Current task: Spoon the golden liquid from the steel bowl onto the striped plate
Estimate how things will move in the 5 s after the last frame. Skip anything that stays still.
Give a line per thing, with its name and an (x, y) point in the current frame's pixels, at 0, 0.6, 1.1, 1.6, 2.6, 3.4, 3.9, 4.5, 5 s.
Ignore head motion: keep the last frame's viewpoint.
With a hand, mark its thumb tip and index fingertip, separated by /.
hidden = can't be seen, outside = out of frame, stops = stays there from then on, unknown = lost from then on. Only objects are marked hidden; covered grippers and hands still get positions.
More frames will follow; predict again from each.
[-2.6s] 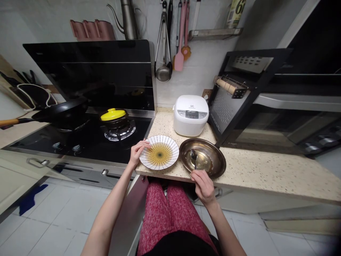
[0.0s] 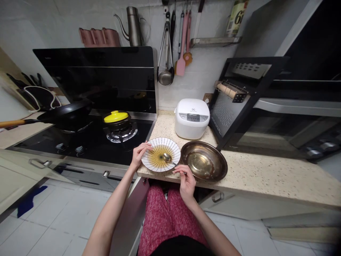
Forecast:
metal spoon: (172, 162) (175, 160) (185, 159) (198, 163) (200, 164) (174, 162) (172, 162) (176, 160) (180, 160)
right hand: (182, 170)/(176, 173) (187, 170)/(181, 172) (199, 171)/(193, 172) (203, 174)/(199, 175) (203, 180)/(195, 175) (181, 172)/(176, 174) (180, 170)/(175, 172) (187, 170)/(181, 172) (192, 171)/(186, 171)

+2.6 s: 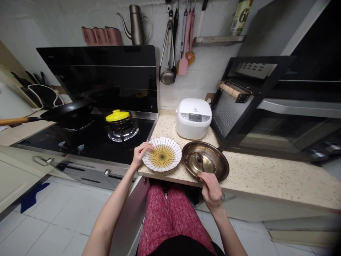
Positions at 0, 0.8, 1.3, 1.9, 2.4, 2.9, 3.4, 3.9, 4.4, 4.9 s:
metal spoon: (201, 164) (175, 162) (173, 162) (177, 160) (181, 160) (197, 160) (198, 162) (198, 161) (177, 161) (174, 162)
right hand: (204, 180)/(196, 176) (182, 172)/(177, 174) (181, 170)/(176, 172) (188, 170)/(182, 172) (193, 171)/(187, 172) (208, 174)/(201, 173) (200, 177)/(193, 173) (201, 178)/(195, 174) (185, 172)/(179, 173) (183, 169)/(178, 171)

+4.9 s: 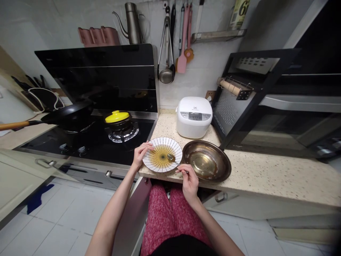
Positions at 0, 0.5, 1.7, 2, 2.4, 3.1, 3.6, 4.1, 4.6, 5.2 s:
metal spoon: (175, 162) (177, 160) (198, 160) (197, 161) (195, 159) (175, 162) (174, 164) (176, 161) (185, 158) (197, 160)
right hand: (184, 170)/(179, 172) (190, 168)/(185, 171) (205, 173)/(199, 172) (201, 175)/(194, 173) (203, 175)/(196, 173) (182, 171)/(177, 173) (181, 171)/(176, 173) (191, 168)/(186, 170) (203, 170)/(198, 171) (205, 175)/(200, 173)

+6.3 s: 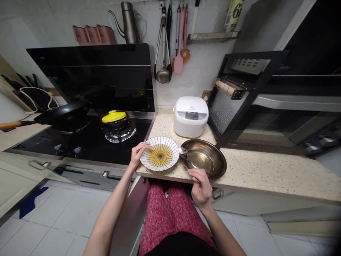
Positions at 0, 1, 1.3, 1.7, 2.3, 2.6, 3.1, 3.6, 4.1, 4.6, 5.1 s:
metal spoon: (187, 159) (173, 161) (172, 160) (171, 161) (169, 160) (171, 159) (182, 157) (198, 163) (195, 162) (170, 162) (168, 161)
right hand: (195, 177)/(189, 175) (178, 170)/(173, 171) (177, 169)/(171, 170) (176, 167)/(171, 169) (181, 166)/(176, 168) (184, 166)/(179, 168) (198, 169)/(193, 170) (205, 178)/(199, 175) (201, 180)/(195, 177) (180, 172)/(174, 174) (179, 169)/(173, 172)

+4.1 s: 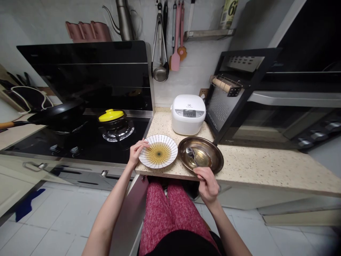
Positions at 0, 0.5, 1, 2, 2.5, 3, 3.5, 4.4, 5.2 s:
metal spoon: (193, 159) (168, 159) (167, 159) (184, 156) (195, 159) (193, 159) (178, 159) (166, 161) (177, 155)
right hand: (199, 175)/(193, 173) (178, 168)/(173, 171) (177, 166)/(172, 169) (199, 166)/(194, 168) (200, 171)/(195, 170) (195, 174)/(188, 172) (188, 171)/(183, 172) (178, 167)/(173, 169) (192, 166)/(186, 168)

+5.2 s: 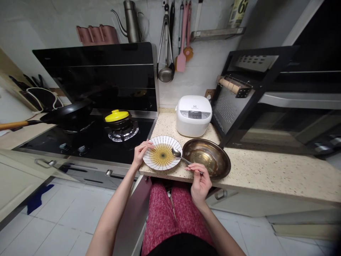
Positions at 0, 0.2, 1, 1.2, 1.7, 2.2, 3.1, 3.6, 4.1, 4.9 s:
metal spoon: (182, 158) (187, 157) (197, 160) (196, 161) (189, 160) (175, 162) (175, 159) (180, 157) (196, 157) (199, 160)
right hand: (197, 170)/(191, 171) (202, 170)/(197, 171) (201, 175)/(195, 171) (198, 176)/(191, 170) (197, 175)/(191, 173) (183, 170)/(177, 171) (184, 168)/(179, 171) (193, 169)/(187, 170) (207, 170)/(202, 170) (200, 175)/(194, 172)

